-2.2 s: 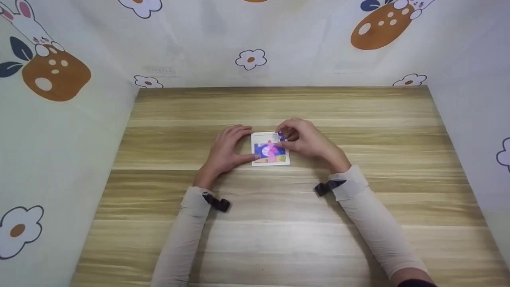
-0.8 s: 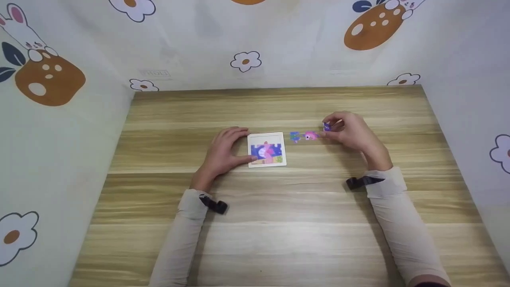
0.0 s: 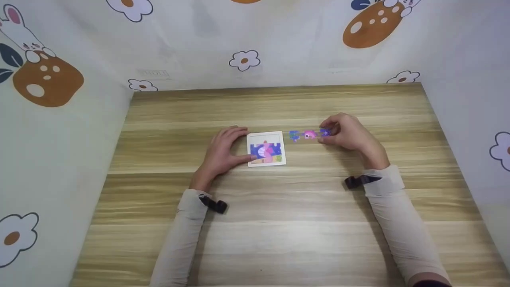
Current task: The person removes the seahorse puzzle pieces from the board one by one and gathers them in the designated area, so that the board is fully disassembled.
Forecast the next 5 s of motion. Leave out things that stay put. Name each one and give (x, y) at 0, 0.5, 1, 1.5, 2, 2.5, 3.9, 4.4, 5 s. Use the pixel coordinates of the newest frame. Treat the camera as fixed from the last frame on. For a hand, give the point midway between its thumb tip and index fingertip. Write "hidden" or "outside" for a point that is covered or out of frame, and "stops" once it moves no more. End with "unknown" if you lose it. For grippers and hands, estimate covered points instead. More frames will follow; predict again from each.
right hand: (317, 137) (317, 138) (314, 135) (305, 133) (289, 137) (272, 141) (255, 152) stops

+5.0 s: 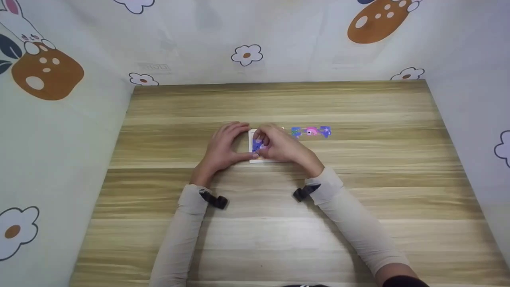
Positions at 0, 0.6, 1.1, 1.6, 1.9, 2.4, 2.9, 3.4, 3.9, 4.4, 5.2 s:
blue puzzle piece with white fin: (257, 145) (257, 145) (257, 146) (257, 146) (257, 145) (274, 143) (290, 143) (299, 144) (299, 143) (299, 143) hidden
right hand: (254, 148) (254, 148) (254, 148) (253, 146) (256, 144) (274, 142) (289, 142) (297, 142) (298, 147) (296, 145) (269, 146)

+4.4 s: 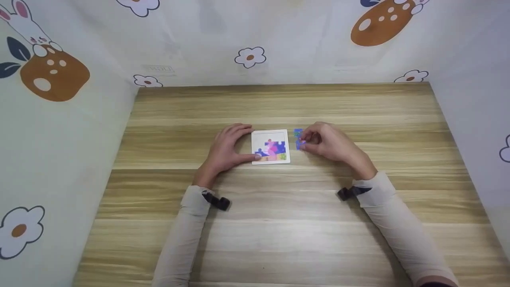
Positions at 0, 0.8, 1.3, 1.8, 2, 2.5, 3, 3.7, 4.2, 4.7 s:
right hand: (299, 147) (272, 148) (266, 148) (265, 148) (265, 148) (264, 152) (265, 151) stops

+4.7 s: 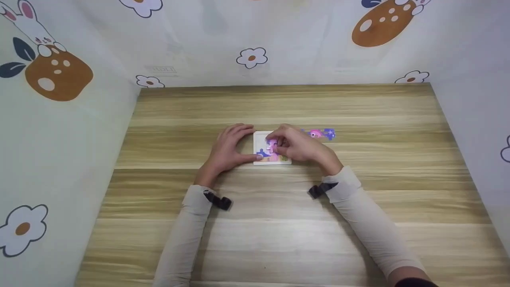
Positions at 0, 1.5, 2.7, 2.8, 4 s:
pink seahorse body puzzle piece: (273, 145) (307, 150) (314, 146) (314, 146) hidden
right hand: (268, 148) (303, 151) (315, 150) (315, 150) (283, 146)

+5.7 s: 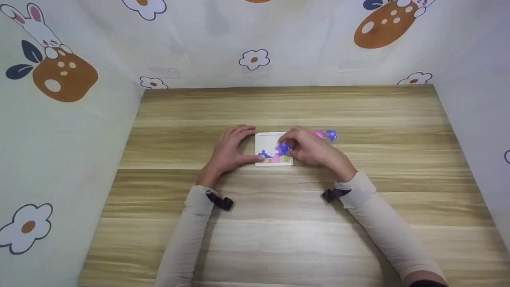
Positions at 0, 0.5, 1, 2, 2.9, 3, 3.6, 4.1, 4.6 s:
dark blue puzzle piece with pink tab: (284, 149) (283, 149) (284, 148) (282, 148) (283, 148) (283, 149) (288, 146) (304, 145) (319, 147)
right hand: (280, 152) (280, 151) (281, 151) (278, 152) (279, 150) (280, 150) (286, 146) (303, 145) (317, 147)

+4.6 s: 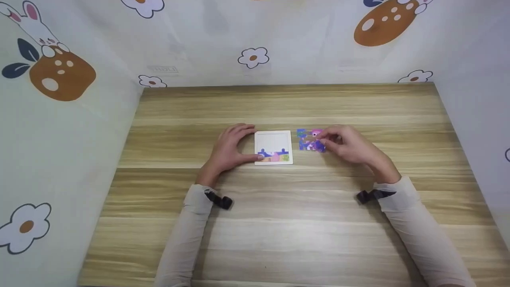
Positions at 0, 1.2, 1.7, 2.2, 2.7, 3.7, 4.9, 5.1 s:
dark blue puzzle piece with pink tab: (319, 145) (331, 146) (331, 146) (331, 145) hidden hidden (332, 146) (332, 146)
right hand: (317, 145) (329, 145) (331, 151) (332, 150) (320, 147) (292, 148) (260, 157) (260, 158)

